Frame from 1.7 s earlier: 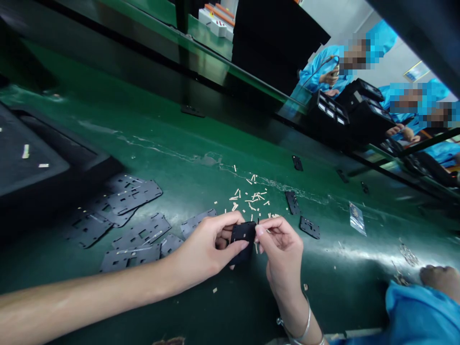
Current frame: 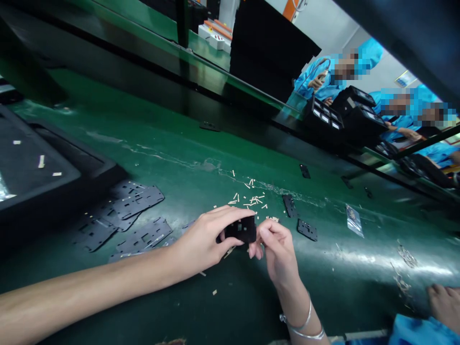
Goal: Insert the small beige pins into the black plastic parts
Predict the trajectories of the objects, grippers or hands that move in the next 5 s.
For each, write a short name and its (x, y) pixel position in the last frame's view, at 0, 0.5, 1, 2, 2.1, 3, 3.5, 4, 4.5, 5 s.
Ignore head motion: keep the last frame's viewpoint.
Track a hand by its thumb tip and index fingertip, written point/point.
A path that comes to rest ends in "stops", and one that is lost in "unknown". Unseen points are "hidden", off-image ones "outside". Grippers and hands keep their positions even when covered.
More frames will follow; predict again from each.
black plastic part: (241, 230) (223, 172) (196, 127) (249, 137) stops
small pin: hidden hidden hidden (252, 223) (250, 224) (250, 222) (249, 221) (248, 222) (266, 218) (248, 222)
left hand: (239, 237)/(254, 217) (225, 176)/(229, 177) (199, 112)/(185, 112) (256, 232)/(254, 234) (252, 228)/(252, 234) (249, 226)/(253, 226) (248, 221)/(246, 232) (244, 222)/(250, 231) (247, 218)/(249, 228) (244, 223)/(248, 235)
right hand: (257, 232)/(257, 242) (264, 217)/(263, 221) (269, 216)/(268, 223) (253, 220)/(254, 226) (252, 221)/(253, 227) (257, 226)/(253, 225) (255, 225)/(254, 222) (254, 229)/(247, 228) (271, 219)/(268, 220) (254, 229)/(247, 225)

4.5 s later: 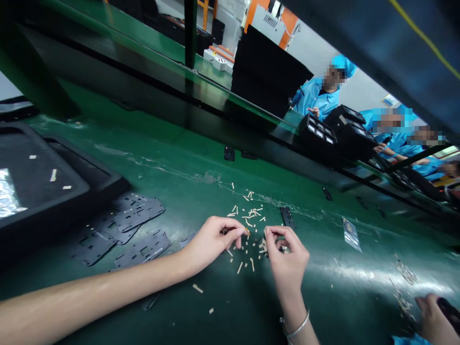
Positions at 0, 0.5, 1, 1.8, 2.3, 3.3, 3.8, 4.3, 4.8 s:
black plastic part: (126, 103) (126, 103) (126, 103) (126, 103) (126, 103) (126, 103) (191, 125) (222, 136) (270, 240)
small pin: (264, 231) (246, 235) (249, 235) (246, 237) (244, 241) (251, 242) (257, 238) (262, 235) (267, 231)
left hand: (246, 231)/(247, 242) (243, 236)/(247, 248) (242, 235)/(245, 246) (241, 239)/(241, 250) (247, 236)/(239, 246) (223, 167)/(222, 167) (179, 123)/(167, 111) (216, 142)/(212, 138) (259, 240)/(243, 232)
right hand: (269, 233)/(266, 233) (253, 243)/(246, 239) (256, 240)/(252, 239) (255, 241)/(250, 243) (253, 247)/(248, 246) (256, 247)/(253, 251) unknown

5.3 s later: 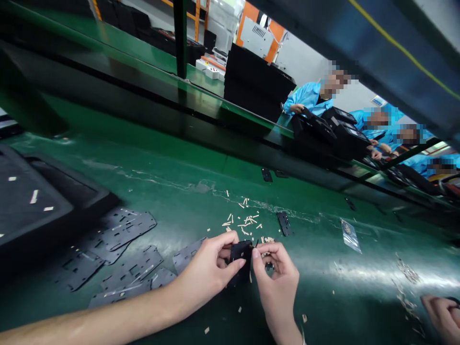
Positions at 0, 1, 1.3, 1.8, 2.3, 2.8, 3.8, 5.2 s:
black plastic part: (241, 260) (241, 261) (243, 261) (248, 281) (246, 254) (243, 252) (206, 160) (243, 174)
small pin: (256, 244) (255, 247) (256, 244) (262, 260) hidden hidden hidden hidden
left hand: (246, 261)/(236, 259) (246, 264)/(238, 263) (248, 264)/(237, 258) (254, 281)/(248, 264) (243, 266)/(256, 236) (244, 264)/(257, 235) (207, 168)/(206, 161) (236, 242)/(242, 250)
right hand: (257, 252)/(256, 256) (256, 250)/(257, 257) (258, 246)/(258, 246) (262, 264)/(264, 263) (254, 262)/(258, 263) (245, 261)/(252, 261) (260, 250)/(256, 250) (248, 249)/(242, 247)

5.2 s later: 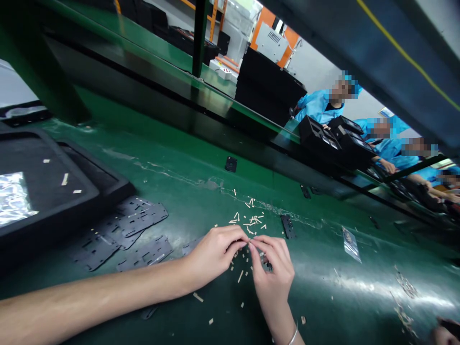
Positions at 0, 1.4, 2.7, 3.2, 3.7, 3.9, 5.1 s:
black plastic part: (193, 247) (193, 247) (217, 253) (226, 227) (248, 249) (248, 254) (247, 254)
small pin: (249, 241) (244, 242) (260, 239) (259, 240) (264, 244) stops
left hand: (244, 240)/(249, 248) (241, 241)/(243, 253) (207, 266)/(219, 238) (217, 232)/(223, 229) (254, 251)/(252, 248) (251, 256)/(252, 250) (247, 256)/(247, 258)
right hand: (255, 248)/(250, 246) (249, 249)/(243, 247) (265, 244)/(264, 245) (262, 245)/(263, 248) (264, 247)/(266, 251) (264, 246)/(265, 249) (261, 247)/(262, 251)

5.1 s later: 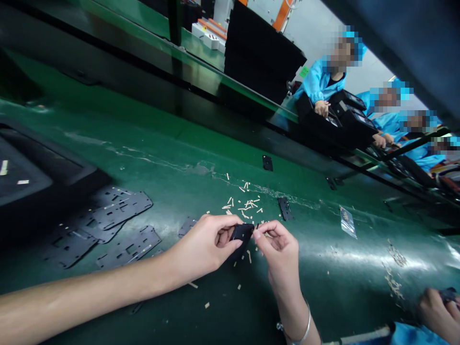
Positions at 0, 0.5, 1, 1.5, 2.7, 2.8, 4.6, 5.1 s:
black plastic part: (240, 240) (241, 241) (244, 244) (249, 238) (236, 209) (232, 199) (258, 156) (258, 156)
left hand: (240, 241)/(241, 243) (241, 242)/(243, 243) (247, 243)/(248, 240) (250, 253)/(250, 224) (240, 219)/(249, 208) (234, 199)/(240, 200) unknown
right hand: (256, 231)/(258, 235) (256, 231)/(258, 235) (262, 226)/(259, 226) (260, 241)/(266, 240) (259, 229)/(259, 235) (266, 223)/(265, 230) (263, 239)/(260, 237) (265, 240)/(260, 241)

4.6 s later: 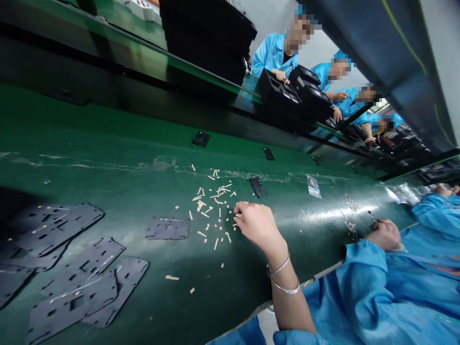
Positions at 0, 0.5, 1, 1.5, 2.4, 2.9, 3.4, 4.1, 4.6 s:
right hand: (240, 217)/(237, 217) (242, 218)/(238, 220) (246, 211)/(243, 214) (233, 217)/(230, 215) (208, 228)/(205, 218) (232, 207)/(234, 214) (233, 208)/(237, 215) (215, 220)/(208, 221) (224, 210)/(214, 206)

